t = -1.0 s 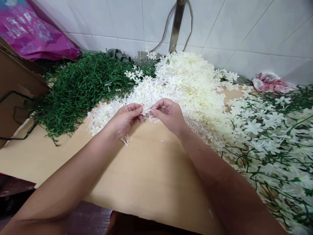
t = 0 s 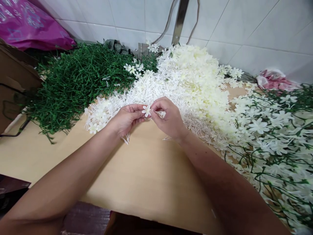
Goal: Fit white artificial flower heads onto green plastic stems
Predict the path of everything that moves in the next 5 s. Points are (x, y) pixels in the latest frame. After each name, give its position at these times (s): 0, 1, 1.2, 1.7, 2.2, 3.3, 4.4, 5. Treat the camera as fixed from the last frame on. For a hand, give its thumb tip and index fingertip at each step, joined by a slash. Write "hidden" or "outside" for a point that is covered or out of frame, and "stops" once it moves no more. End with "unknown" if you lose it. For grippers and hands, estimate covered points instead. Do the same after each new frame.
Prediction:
white artificial flower head: (147, 111) (146, 112) (145, 113) (153, 115) (155, 110) (159, 122) (156, 124) (154, 125)
forked green plastic stem: hidden hidden hidden hidden (94, 44) (153, 124) (152, 128) (154, 129)
left hand: (150, 113)/(147, 109) (152, 112)/(148, 107) (152, 113)/(148, 107) (114, 86)/(118, 86) (102, 45)/(107, 50) (158, 123)/(154, 129) (159, 124)/(152, 131) (159, 124)/(149, 132)
right hand: (153, 111)/(154, 114) (148, 115)/(151, 112) (147, 115)/(149, 113) (151, 115)/(154, 116) (150, 112)/(157, 112) (160, 122)/(163, 122) (154, 127)/(159, 123) (152, 129)/(159, 127)

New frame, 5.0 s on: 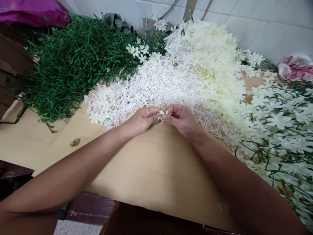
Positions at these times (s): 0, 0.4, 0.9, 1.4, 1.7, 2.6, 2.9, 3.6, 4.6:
white artificial flower head: (161, 116) (159, 116) (164, 113) (160, 115) (169, 111) (171, 122) (173, 148) stops
forked green plastic stem: (160, 120) (159, 121) (161, 118) (160, 120) (161, 107) (159, 135) (157, 140) stops
left hand: (167, 115)/(155, 123) (164, 117)/(156, 122) (169, 112)/(158, 121) (170, 113)/(155, 121) (163, 111)/(161, 115) (163, 128)/(159, 131) (165, 116)/(165, 120) (204, 81)/(204, 83) (168, 88)/(169, 85)
right hand: (160, 120)/(167, 118) (157, 120)/(166, 117) (163, 116)/(168, 115) (156, 119)/(165, 116) (165, 114)/(173, 112) (191, 92)/(190, 94) (211, 78)/(214, 78) (226, 64)/(235, 66) (179, 86)/(182, 89)

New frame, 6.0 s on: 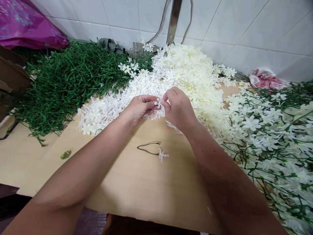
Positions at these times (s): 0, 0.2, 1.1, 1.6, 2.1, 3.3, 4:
forked green plastic stem: (147, 148) (147, 148) (147, 148) (147, 148) (147, 148) (147, 148) (154, 148)
left hand: (157, 105)/(157, 101) (157, 106)/(158, 102) (156, 103)/(153, 100) (157, 102)/(154, 99) (159, 104)/(154, 104) (157, 101)/(153, 101) (159, 143)/(156, 139)
right hand: (165, 102)/(164, 103) (162, 102)/(162, 104) (151, 103)/(161, 105) (155, 101)/(163, 107) (158, 102)/(161, 103) (153, 105)/(162, 107) (152, 100)/(159, 102)

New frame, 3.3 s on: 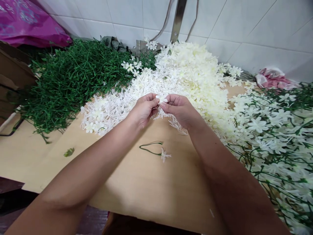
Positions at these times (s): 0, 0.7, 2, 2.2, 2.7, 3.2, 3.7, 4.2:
white artificial flower head: (164, 155) (164, 155) (153, 125) (153, 126) (152, 129) stops
forked green plastic stem: (150, 148) (157, 148) (145, 124) (145, 124) (143, 127) stops
white artificial flower head: (162, 99) (164, 99) (150, 114) (149, 115) (146, 119) (149, 116) stops
left hand: (160, 100)/(156, 101) (161, 143)/(158, 139) (149, 115)/(146, 121) (149, 114)/(145, 121) (147, 113)/(142, 122) (151, 113)/(143, 123) (151, 114)/(144, 123) (154, 115)/(144, 124)
right hand: (156, 105)/(165, 107) (155, 100)/(162, 101) (149, 116)/(154, 116) (148, 116)/(154, 116) (140, 120)/(150, 118) (147, 115)/(153, 119) (146, 115)/(153, 120) (146, 118)/(151, 121)

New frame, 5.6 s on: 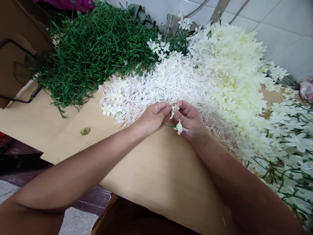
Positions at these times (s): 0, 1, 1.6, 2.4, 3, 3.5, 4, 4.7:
white artificial flower head: (179, 127) (178, 125) (179, 120) hidden hidden hidden hidden hidden
forked green plastic stem: (169, 123) (168, 121) (172, 116) hidden hidden hidden hidden hidden
forked green plastic stem: hidden hidden hidden hidden hidden hidden (176, 77) (171, 98)
left hand: (171, 108)/(167, 117) (179, 108)/(165, 118) (185, 108)/(169, 116) (182, 119)/(176, 126) (172, 123)/(175, 124) (178, 117)/(178, 125) (174, 94)/(171, 83) (168, 99)/(168, 96)
right hand: (172, 111)/(176, 113) (173, 111)/(178, 112) (174, 110)/(179, 111) (224, 71)/(231, 68) (141, 72)/(138, 65) (154, 60)/(153, 64) (183, 80)/(182, 92) (170, 101)/(170, 112)

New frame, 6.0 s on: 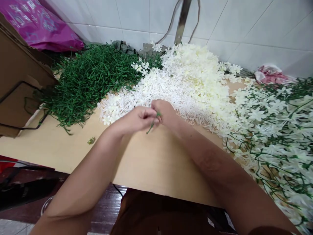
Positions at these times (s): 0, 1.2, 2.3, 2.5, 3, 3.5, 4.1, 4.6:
forked green plastic stem: (154, 121) (161, 142) stops
white plastic stamen: hidden (152, 103) (149, 110) (153, 113) (166, 107) (163, 108) (163, 110) (162, 110)
white artificial flower head: hidden hidden (100, 111) (134, 107) (159, 108) (157, 110) stops
left hand: (158, 120)/(155, 124) (149, 103)/(146, 102) (105, 111)/(101, 112) (135, 108)/(129, 107) (159, 108)/(157, 107) (157, 109)/(155, 110) (158, 110)/(157, 111) (157, 109)/(155, 113)
right hand: (151, 110)/(152, 112) (146, 107)/(153, 104) (144, 111)/(150, 109) (148, 113)/(154, 113) (161, 109)/(162, 111) (158, 111)/(159, 112) stops

